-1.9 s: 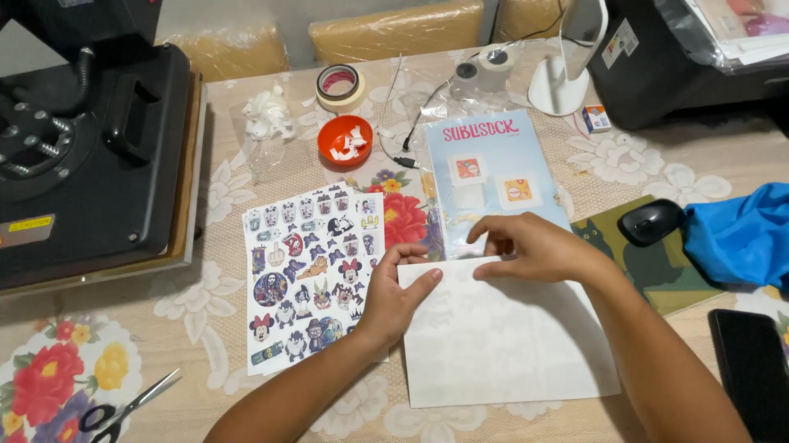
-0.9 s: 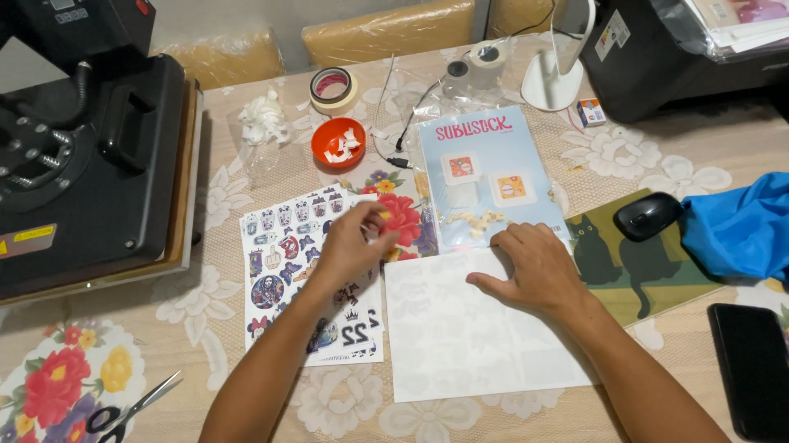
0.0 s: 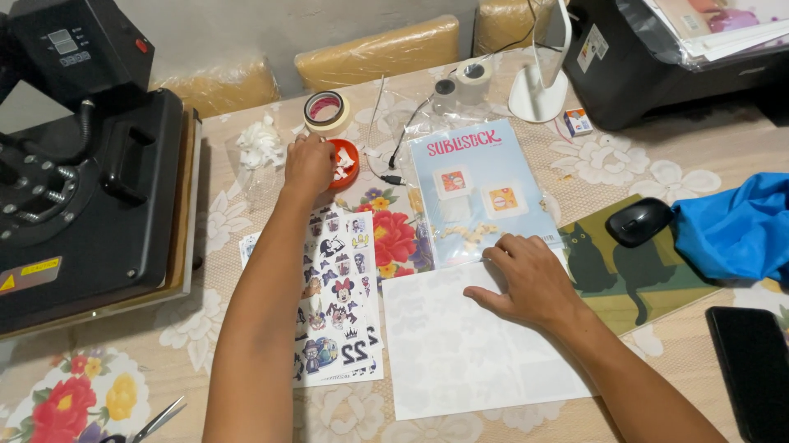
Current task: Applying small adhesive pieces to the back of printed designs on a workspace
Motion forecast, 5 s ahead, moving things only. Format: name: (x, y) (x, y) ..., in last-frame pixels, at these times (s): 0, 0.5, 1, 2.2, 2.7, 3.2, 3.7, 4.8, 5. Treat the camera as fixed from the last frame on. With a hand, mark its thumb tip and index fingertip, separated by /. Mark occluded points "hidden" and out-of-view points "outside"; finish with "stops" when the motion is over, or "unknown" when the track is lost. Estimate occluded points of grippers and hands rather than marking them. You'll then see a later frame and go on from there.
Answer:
small white adhesive strip: hidden hidden (319, 134) (473, 274) (470, 285) (472, 292) stops
left hand: (333, 165)/(332, 160) (330, 164)/(328, 157) (326, 154)/(326, 152) (467, 277)/(467, 278) (466, 285)/(465, 287) (467, 286)/(474, 286) (476, 288)/(480, 287) (351, 137)/(355, 137) (361, 137)/(360, 136)
right hand: (465, 288)/(486, 258) (468, 287)/(487, 257) (471, 281)/(487, 256) (485, 275)/(473, 273) (480, 286)/(473, 281) (479, 289)/(487, 286) (479, 292)/(476, 284) (478, 289)/(485, 266) (478, 285)/(484, 264)

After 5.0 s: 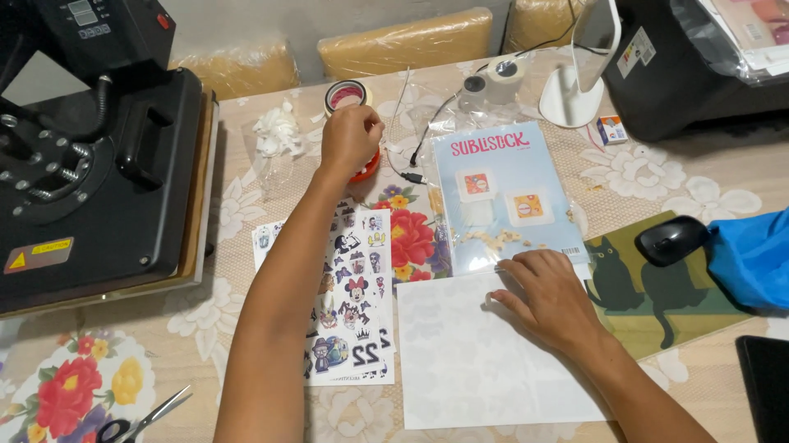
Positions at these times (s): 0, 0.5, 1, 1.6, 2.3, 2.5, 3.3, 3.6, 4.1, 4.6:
small white adhesive strip: (489, 297) (546, 255) (539, 256) (515, 260) (493, 269) (492, 270) (493, 272) (497, 278) (505, 281) (504, 286)
left hand: (380, 129)/(379, 127) (447, 326)/(439, 275) (449, 323)/(441, 283) (447, 314)/(461, 285) (456, 299)/(465, 282) (454, 300)/(464, 284) (453, 299)/(459, 287) (454, 301)/(457, 290) (464, 302)/(466, 287) (488, 297)/(503, 275)
right hand: (492, 290)/(499, 268) (553, 253)/(580, 257) (543, 254)/(556, 261) (516, 257)/(514, 248) (497, 270)/(493, 264) (500, 270)/(494, 264) (504, 272)/(497, 268) (507, 279)/(493, 269) (511, 294)/(499, 271) (517, 295)/(508, 269)

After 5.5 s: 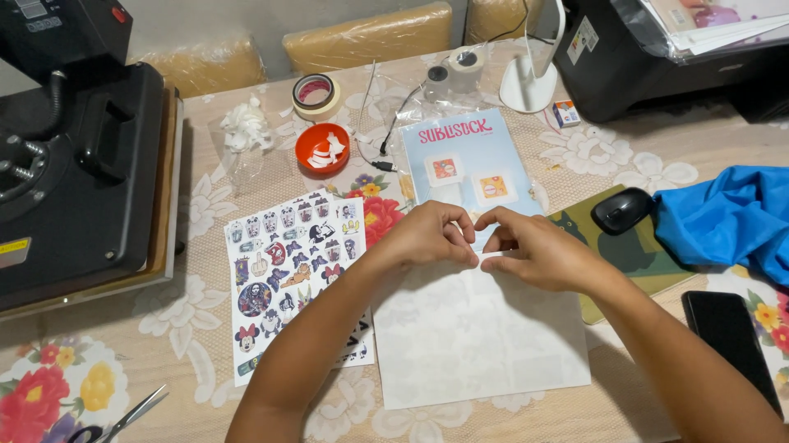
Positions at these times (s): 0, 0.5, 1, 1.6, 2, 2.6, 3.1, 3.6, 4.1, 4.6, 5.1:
white face-down printed sheet: (478, 327) (482, 331) (480, 333) (482, 339) (476, 343) (463, 315) (472, 297) (464, 273) (432, 287) (423, 308) (429, 308)
left hand: (473, 266)/(474, 247) (472, 272)/(475, 247) (474, 274)/(479, 249) (478, 276)/(487, 260) (464, 269)/(492, 261) (450, 255)/(459, 239) (405, 256)/(407, 237) (373, 265)/(390, 248) (357, 297)/(361, 263) (348, 314)/(347, 268) (355, 318)/(353, 287)
right hand: (485, 267)/(477, 235) (492, 268)/(482, 236) (504, 271)/(496, 244) (515, 284)/(520, 275) (527, 282)/(526, 274) (526, 266)/(533, 215) (539, 258)/(542, 242) (547, 248)/(546, 234) (512, 253)/(511, 228) (487, 267)/(486, 244) (485, 278)/(497, 245)

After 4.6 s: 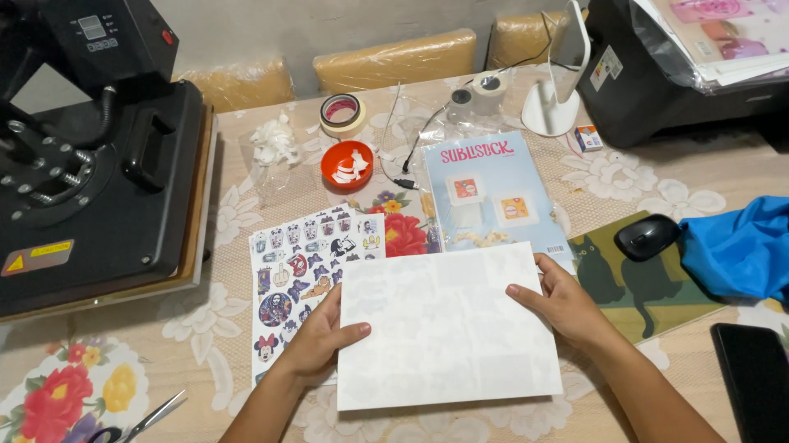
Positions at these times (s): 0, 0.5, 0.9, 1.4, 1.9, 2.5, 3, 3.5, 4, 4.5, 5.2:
white face-down printed sheet: (445, 326) (450, 325) (448, 323) (449, 325) (454, 331) (459, 335) stops
small white adhesive strip: hidden hidden hidden hidden hidden hidden hidden (506, 270) (505, 274) (507, 272) (459, 343)
left hand: (369, 328)/(368, 282) (375, 333)/(373, 302) (358, 331)/(342, 326) (350, 324)/(349, 301) (348, 174)/(353, 167) (345, 173)/(346, 173) (410, 176)/(416, 181) (497, 268)/(501, 271) (494, 278)/(500, 280) (493, 270)/(497, 271) (478, 304)/(481, 300)
right hand: (509, 287)/(507, 264) (506, 299)/(518, 267) (508, 288)/(527, 251) (500, 284)/(515, 247) (494, 295)/(499, 271) (493, 298)/(498, 272) (501, 287)/(503, 269) (511, 277)/(510, 262) (511, 276)/(508, 266) (503, 283)/(506, 265) (513, 281)/(502, 271)

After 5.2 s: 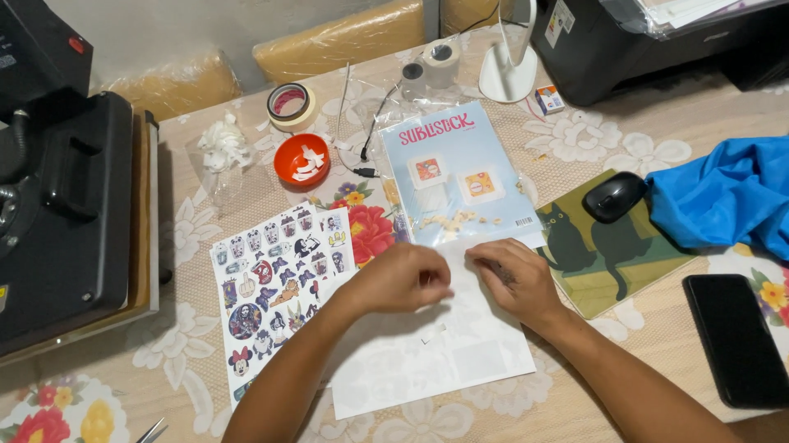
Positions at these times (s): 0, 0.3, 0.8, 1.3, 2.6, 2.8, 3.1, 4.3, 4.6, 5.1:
small white adhesive strip: (430, 333) (443, 331) (453, 320) (467, 283) (469, 284) (469, 283) (471, 281) (476, 283) (515, 257) (519, 248)
left hand: (445, 291)/(448, 287) (438, 338)/(432, 329) (442, 315)/(444, 315) (458, 279)/(471, 277) (461, 288)/(469, 286) (460, 289)/(469, 286) (461, 287)/(470, 283) (466, 283)/(474, 282) (409, 240)/(418, 240) (263, 127)/(273, 133)
right hand: (479, 262)/(467, 254) (477, 263)/(471, 246) (473, 263)/(478, 237) (471, 287)/(467, 282) (473, 286)/(469, 286) (473, 286)/(470, 286) (472, 283)/(469, 283) (483, 277)/(478, 278) (528, 247)/(518, 256) (522, 238)/(502, 260)

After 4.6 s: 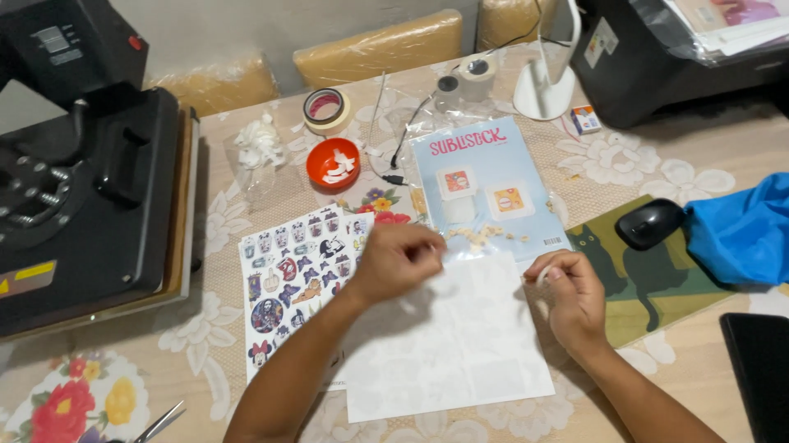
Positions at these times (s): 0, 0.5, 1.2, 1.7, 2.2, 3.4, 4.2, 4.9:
white face-down printed sheet: (443, 336) (443, 336) (443, 336) (444, 340) (454, 345) (444, 358) stops
small white adhesive strip: (542, 276) (547, 267) (552, 257) (552, 257) (543, 275) (499, 261) (495, 264) (495, 272)
left hand: (436, 250)/(446, 251) (299, 129)/(308, 136) (379, 159)/(371, 161) (456, 285)/(450, 258) (460, 288)/(456, 267) (475, 287)/(482, 279) (475, 284)/(481, 279) (477, 280)/(479, 284)
right hand: (556, 267)/(545, 275) (550, 257)/(527, 277) (561, 249)/(526, 267) (559, 248)/(510, 256) (548, 260)/(518, 260) (507, 257)/(495, 249) (501, 264)/(493, 259) (504, 284)/(494, 262)

